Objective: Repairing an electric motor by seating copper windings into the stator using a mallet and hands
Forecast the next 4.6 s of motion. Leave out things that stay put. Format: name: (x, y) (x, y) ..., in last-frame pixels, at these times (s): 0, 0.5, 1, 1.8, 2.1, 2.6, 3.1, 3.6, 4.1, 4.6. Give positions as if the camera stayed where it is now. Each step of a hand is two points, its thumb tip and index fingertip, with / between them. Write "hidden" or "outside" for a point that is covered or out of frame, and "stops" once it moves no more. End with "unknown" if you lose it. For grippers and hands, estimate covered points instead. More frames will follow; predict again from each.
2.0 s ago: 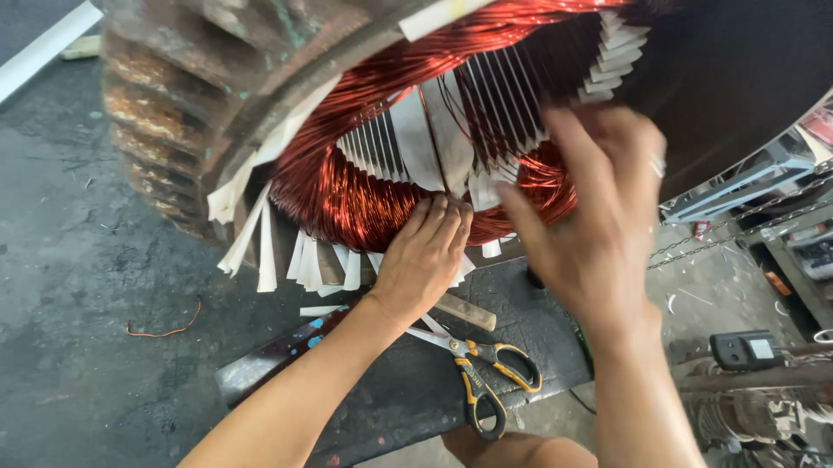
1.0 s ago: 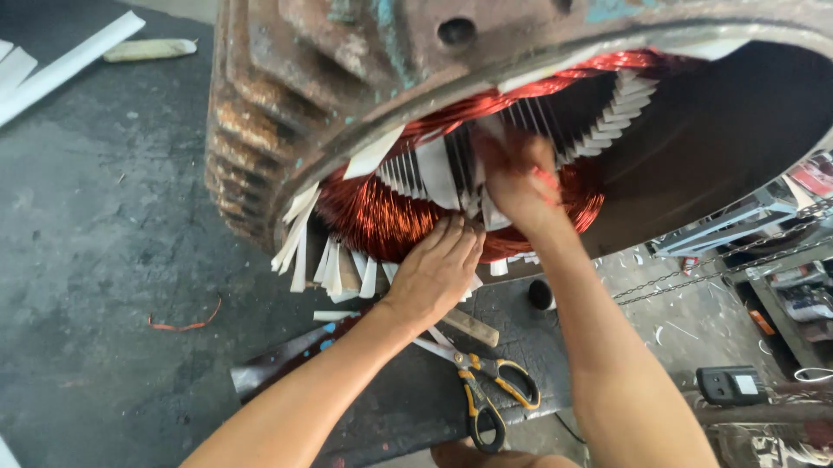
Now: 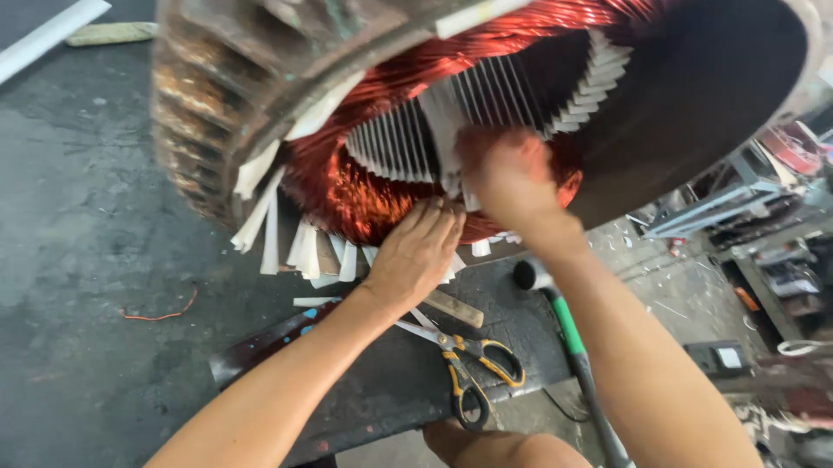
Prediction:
white insulation paper sheets: (445, 127) (650, 358) (493, 305) (486, 310) stops
small white slot wedge strip: (316, 302) (316, 302) (316, 302) (230, 326) (437, 242) hidden hidden hidden hidden hidden
loose copper wire coil: (521, 146) (458, 164) stops
left hand: (448, 236)/(457, 214) (438, 236)/(462, 208) (443, 236)/(459, 208) (448, 236)/(455, 206) (451, 254)/(461, 217) (446, 250)/(456, 223) (447, 239)/(454, 222) (440, 240)/(446, 228) stops
right hand: (445, 171)/(454, 186) (709, 458)/(699, 450) (498, 340)/(527, 350) (255, 330)/(252, 322) (433, 257)/(437, 241) (447, 190)/(456, 185) (441, 189)/(445, 184) (439, 183)/(446, 176) stops

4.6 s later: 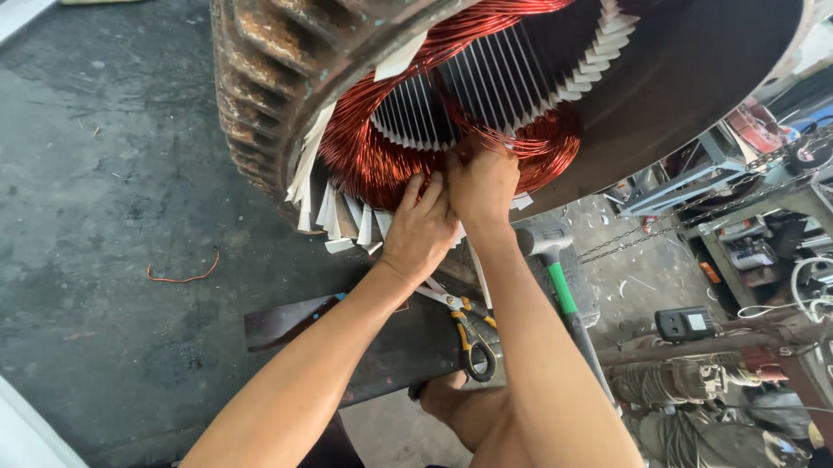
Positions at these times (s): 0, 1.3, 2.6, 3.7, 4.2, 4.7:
loose copper wire coil: (479, 133) (479, 133) (479, 133) (588, 50) (540, 71) (587, 48)
left hand: (451, 210)/(459, 198) (444, 200)/(452, 193) (459, 208)/(461, 191) outside outside outside
right hand: (453, 153)/(460, 151) (449, 149)/(459, 154) (481, 179)/(499, 145) (641, 80)/(615, 134) (546, 104)/(569, 67) (627, 83)/(619, 53)

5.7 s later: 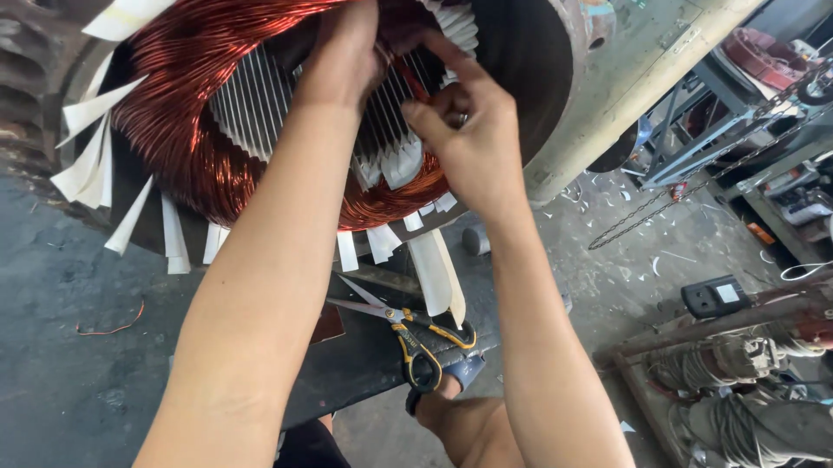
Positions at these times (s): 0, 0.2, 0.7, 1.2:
loose copper wire coil: (414, 75) (410, 92) (427, 18) (449, 27)
left hand: outside/(369, 10) (317, 10)/(353, 27) (443, 32)/(423, 18) (497, 41)/(426, 19)
right hand: (410, 108)/(428, 35) (404, 140)/(427, 61) (455, 275)/(449, 267) (446, 303)/(457, 303)

